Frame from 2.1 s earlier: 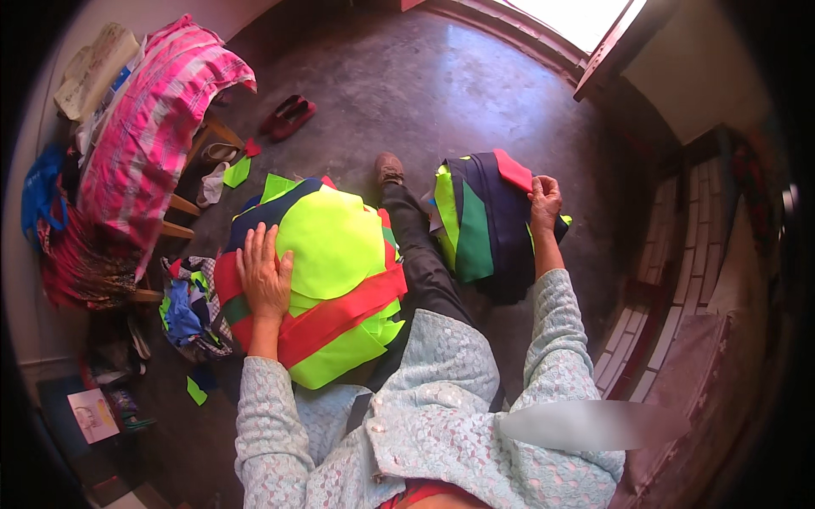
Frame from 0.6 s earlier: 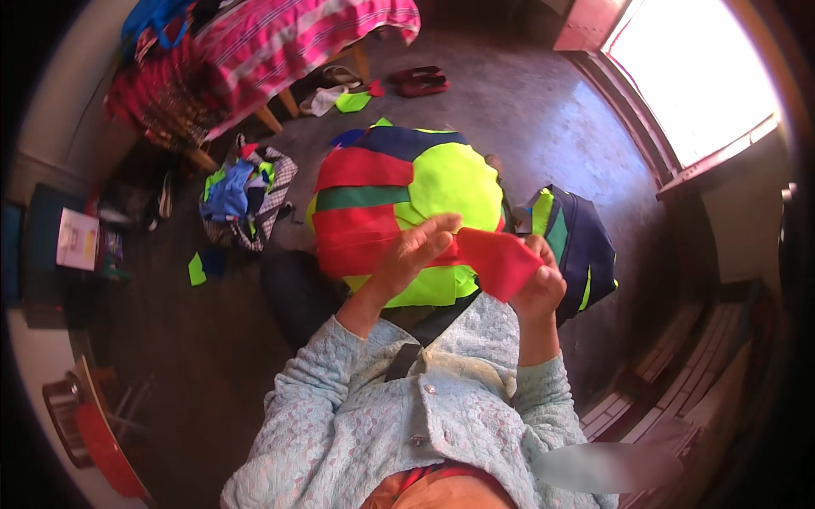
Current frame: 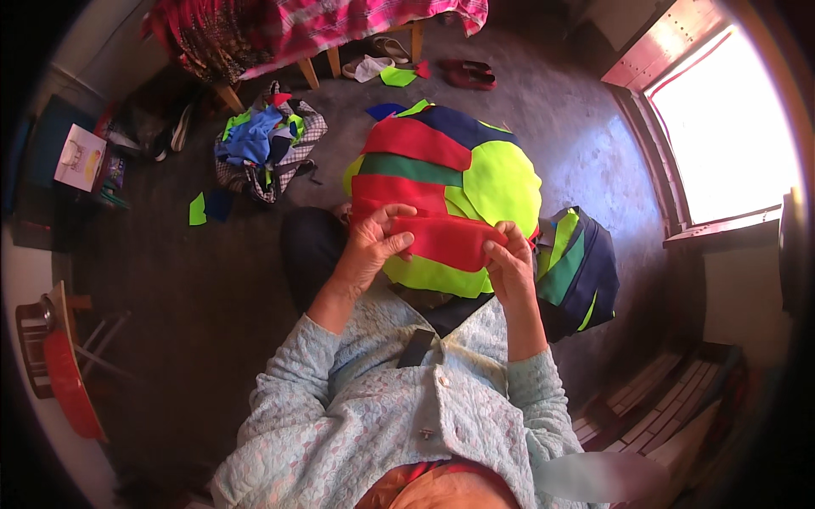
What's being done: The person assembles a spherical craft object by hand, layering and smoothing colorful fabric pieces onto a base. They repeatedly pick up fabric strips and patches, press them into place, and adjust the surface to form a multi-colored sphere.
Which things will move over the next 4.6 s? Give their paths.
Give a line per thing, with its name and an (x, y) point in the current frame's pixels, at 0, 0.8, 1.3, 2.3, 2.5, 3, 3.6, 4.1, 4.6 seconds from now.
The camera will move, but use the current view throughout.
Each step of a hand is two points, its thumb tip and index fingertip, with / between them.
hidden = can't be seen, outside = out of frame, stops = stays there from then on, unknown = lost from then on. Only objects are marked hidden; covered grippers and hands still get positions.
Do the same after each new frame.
red fabric patch: (446, 241) (413, 190) (412, 185) (409, 174) stops
long narrow navy fabric strip: (593, 267) (593, 267) (593, 267) (593, 267) (593, 267) (593, 267) (593, 267) (587, 287) (610, 289)
left hand: (414, 235)/(416, 213) (373, 184)/(374, 159) (367, 182)/(364, 157) (365, 170)/(357, 151) (421, 179)/(412, 145) (428, 188)/(424, 152) unknown
right hand: (487, 243)/(497, 232) (459, 184)/(457, 179) (471, 185)/(469, 176) (483, 183)/(475, 177) (478, 179)/(470, 172) (561, 242)/(560, 236) (534, 332)/(536, 343) (520, 339)/(523, 337) (579, 356)/(582, 349)

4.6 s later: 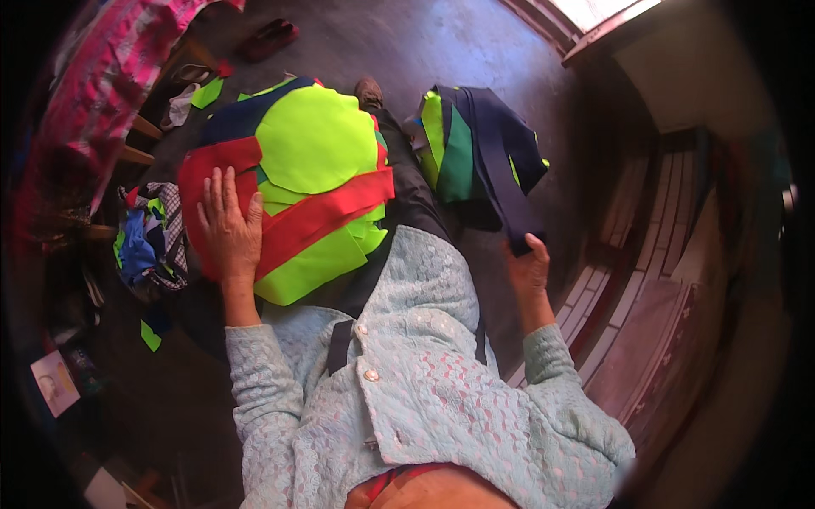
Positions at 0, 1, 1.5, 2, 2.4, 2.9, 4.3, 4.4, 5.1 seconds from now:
long narrow navy fabric strip: (498, 165) (460, 20) outside outside outside (218, 43) (249, 125) (257, 122) (258, 119)
left hand: (258, 195)/(230, 169) (361, 210)/(338, 168) (342, 143)/(267, 94) (341, 175)/(300, 105) (381, 172)/(378, 154) (110, 193)/(104, 184) (207, 181)/(197, 163) (220, 178)/(207, 157) (232, 180)/(213, 154)
right hand: (528, 235)/(529, 224) outside unknown

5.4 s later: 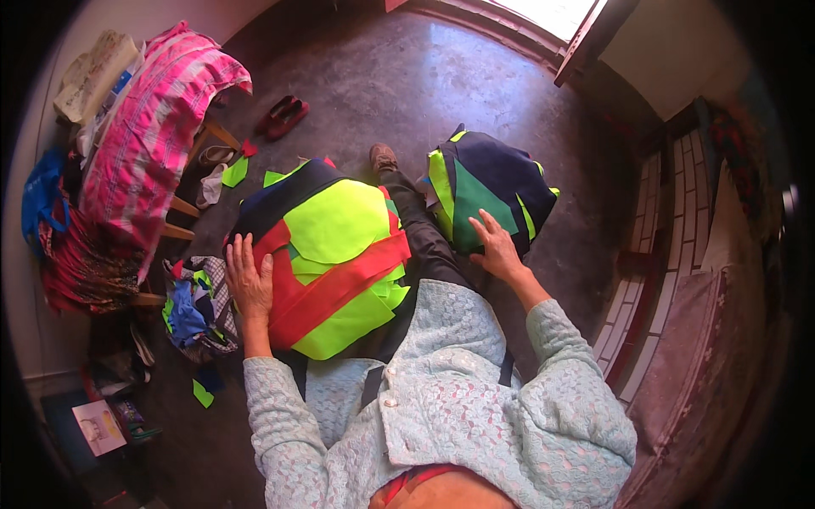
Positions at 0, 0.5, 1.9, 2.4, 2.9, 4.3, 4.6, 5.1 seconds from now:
dark green fabric patch: (479, 207) (477, 206) (484, 183) (381, 145) (340, 211) (325, 205) (333, 205) (350, 217)
right hand: (473, 255)/(470, 218) (475, 253)/(477, 221) (514, 172)/(496, 165) (385, 180)/(370, 170) (373, 239)/(366, 230) (327, 245)/(315, 200) (335, 257)/(325, 216) (324, 264)/(320, 218)

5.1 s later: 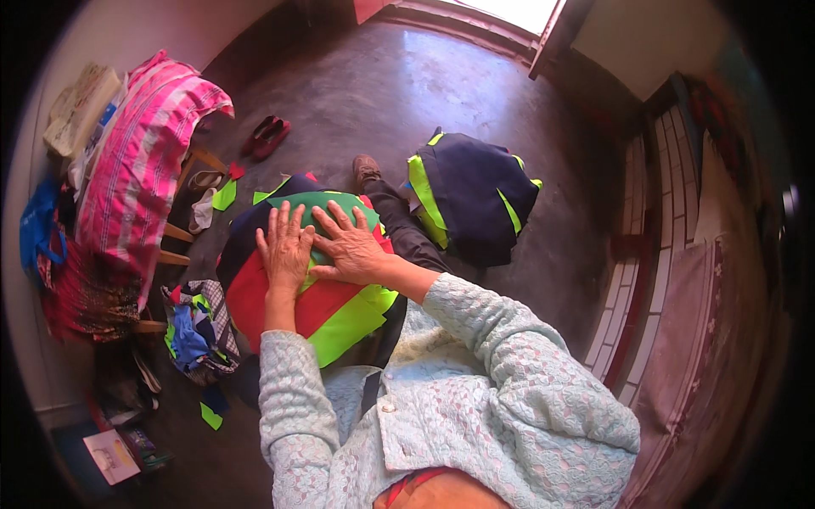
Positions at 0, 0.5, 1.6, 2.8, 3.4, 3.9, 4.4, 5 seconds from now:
wide navy fabric piece: (467, 197) (467, 197) (471, 198) (470, 200) (471, 204) (467, 200) (453, 217) (430, 241)
left hand: (311, 230)/(297, 207) (312, 234)/(300, 208) (314, 233)/(301, 207) (315, 231)/(301, 207) (314, 232)/(301, 207) (317, 231)/(303, 207) (319, 232)/(301, 207) (403, 284)/(431, 283)
right hand: (315, 275)/(307, 231) (423, 261)/(419, 243) (490, 275)/(492, 271) (512, 251)/(508, 243) (505, 243)/(502, 247) (502, 235)/(497, 230) (494, 252)/(479, 234) (450, 281)/(445, 264)

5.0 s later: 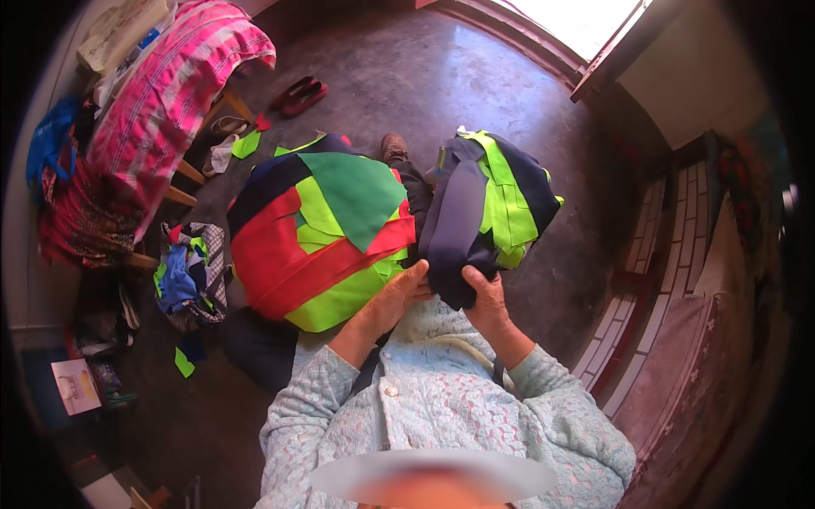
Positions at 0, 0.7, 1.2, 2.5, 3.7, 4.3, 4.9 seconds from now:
wide navy fabric piece: (456, 227) (459, 263) (374, 233) (290, 203) (292, 207) (303, 197) (299, 200)
left hand: (422, 262)/(446, 269) (443, 276)/(451, 254) (314, 302)/(334, 256) (284, 261)/(258, 251) (255, 234)/(241, 235) (284, 227)/(253, 206) (275, 227)/(247, 207)
right hand: (466, 271)/(464, 253) (469, 267)/(435, 266) (491, 175)/(456, 165) (381, 154)/(396, 125) (368, 147)/(370, 114) (326, 194)/(330, 153) (391, 200)/(390, 172)

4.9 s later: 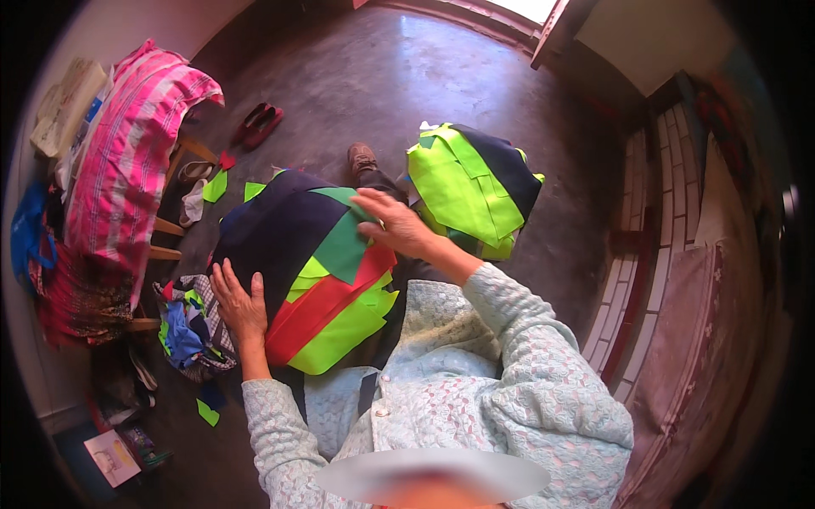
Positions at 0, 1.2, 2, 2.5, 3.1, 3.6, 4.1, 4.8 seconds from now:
tapered navy fabric strip: (506, 165) (524, 162) (441, 222) (344, 308) (242, 323) (321, 317) (327, 314) (335, 307)
left hand: (257, 274)/(225, 260) (253, 276)/(223, 262) (351, 274)/(296, 227) (374, 267)/(353, 257) (215, 364)/(208, 352) (293, 365)/(293, 357) (329, 374)/(314, 369) (323, 301)/(283, 274)
right hand: (364, 223)/(357, 194) (557, 160)/(559, 160) (457, 163)/(452, 159) (364, 294)/(362, 281) (335, 214)/(317, 220) (396, 249)/(384, 251) (408, 232)/(392, 232) (331, 274)/(315, 233)

